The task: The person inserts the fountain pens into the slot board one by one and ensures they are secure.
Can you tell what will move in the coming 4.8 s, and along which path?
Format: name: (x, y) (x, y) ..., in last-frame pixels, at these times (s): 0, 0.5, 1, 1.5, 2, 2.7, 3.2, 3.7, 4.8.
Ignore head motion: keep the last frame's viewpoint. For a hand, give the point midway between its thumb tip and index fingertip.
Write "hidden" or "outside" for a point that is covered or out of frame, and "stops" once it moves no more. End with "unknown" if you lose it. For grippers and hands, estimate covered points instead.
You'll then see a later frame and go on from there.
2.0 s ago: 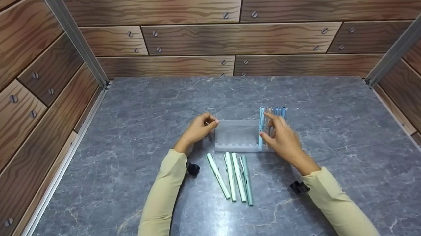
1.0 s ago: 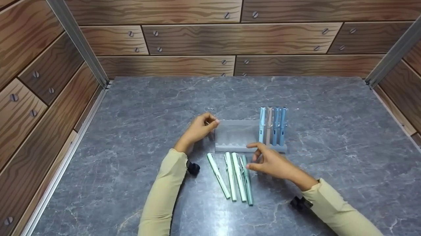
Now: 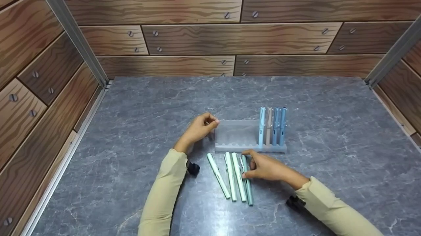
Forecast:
dark green fountain pen: (248, 181) (249, 180) (254, 178) (256, 169) (255, 149) (258, 131) (260, 125) (259, 126) (256, 127)
right hand: (247, 166) (248, 165) (252, 164) (256, 155) (258, 138) (264, 122) (267, 118) (266, 121) (261, 122)

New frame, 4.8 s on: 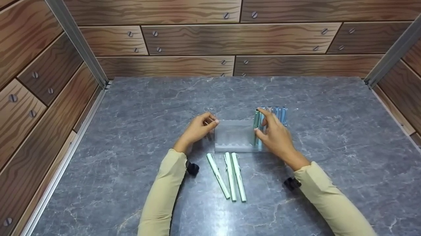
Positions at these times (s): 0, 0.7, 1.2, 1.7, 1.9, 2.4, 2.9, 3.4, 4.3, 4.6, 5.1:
light green fountain pen: (239, 177) (239, 177) (239, 177) (239, 177) (239, 177) (239, 177) (239, 177) (239, 177) (242, 178) (243, 178) (245, 170)
right hand: (260, 122) (262, 121) (256, 134) (247, 153) (245, 158) (241, 164) (240, 164) (239, 164) (238, 165) (239, 164) (243, 155)

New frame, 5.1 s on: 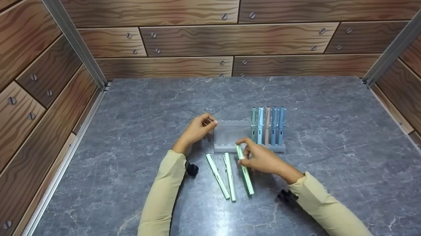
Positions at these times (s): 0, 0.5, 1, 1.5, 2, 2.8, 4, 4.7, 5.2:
light green fountain pen: (245, 170) (244, 157) (244, 145) (246, 137) (248, 132) (248, 127) stops
right hand: (242, 156) (244, 144) (247, 134) (251, 128) (253, 125) (253, 121) (251, 121) (250, 125) (241, 136)

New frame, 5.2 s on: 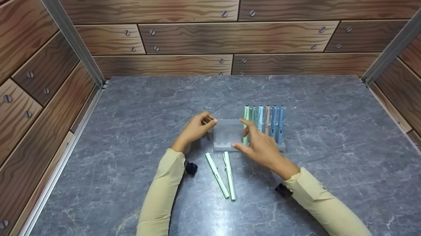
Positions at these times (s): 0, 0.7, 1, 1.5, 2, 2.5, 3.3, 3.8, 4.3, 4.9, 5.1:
light green fountain pen: (230, 176) (230, 176) (230, 176) (230, 176) (231, 176) (236, 175) (239, 164) (241, 151) (241, 138) (243, 129) (244, 126)
right hand: (241, 135) (233, 153) (232, 158) (231, 162) (231, 164) (233, 165) (238, 151) (243, 140) (246, 129) (249, 121) (250, 119)

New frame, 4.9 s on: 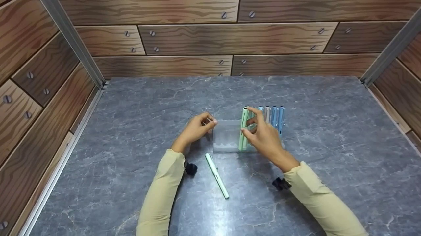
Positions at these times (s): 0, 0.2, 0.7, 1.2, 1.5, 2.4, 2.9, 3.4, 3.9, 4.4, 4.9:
right hand: (249, 122) (250, 120) (250, 119) (247, 123) (246, 124) (246, 123) (234, 134) (224, 148) (218, 160) (216, 164) (215, 164)

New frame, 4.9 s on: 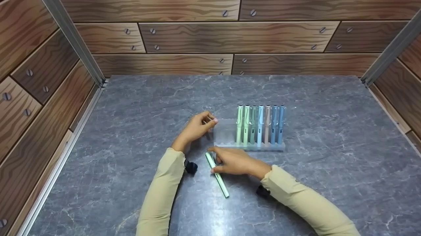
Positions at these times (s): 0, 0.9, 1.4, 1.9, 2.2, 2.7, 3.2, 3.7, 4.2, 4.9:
pale mint fountain pen: (218, 176) (220, 175) (223, 174) (226, 169) (226, 165) (227, 154) (229, 141) (233, 134) (234, 128) (233, 125)
right hand: (215, 163) (215, 165) (217, 164) (220, 158) (222, 153) (226, 141) (231, 130) (234, 124) (237, 119) (236, 118)

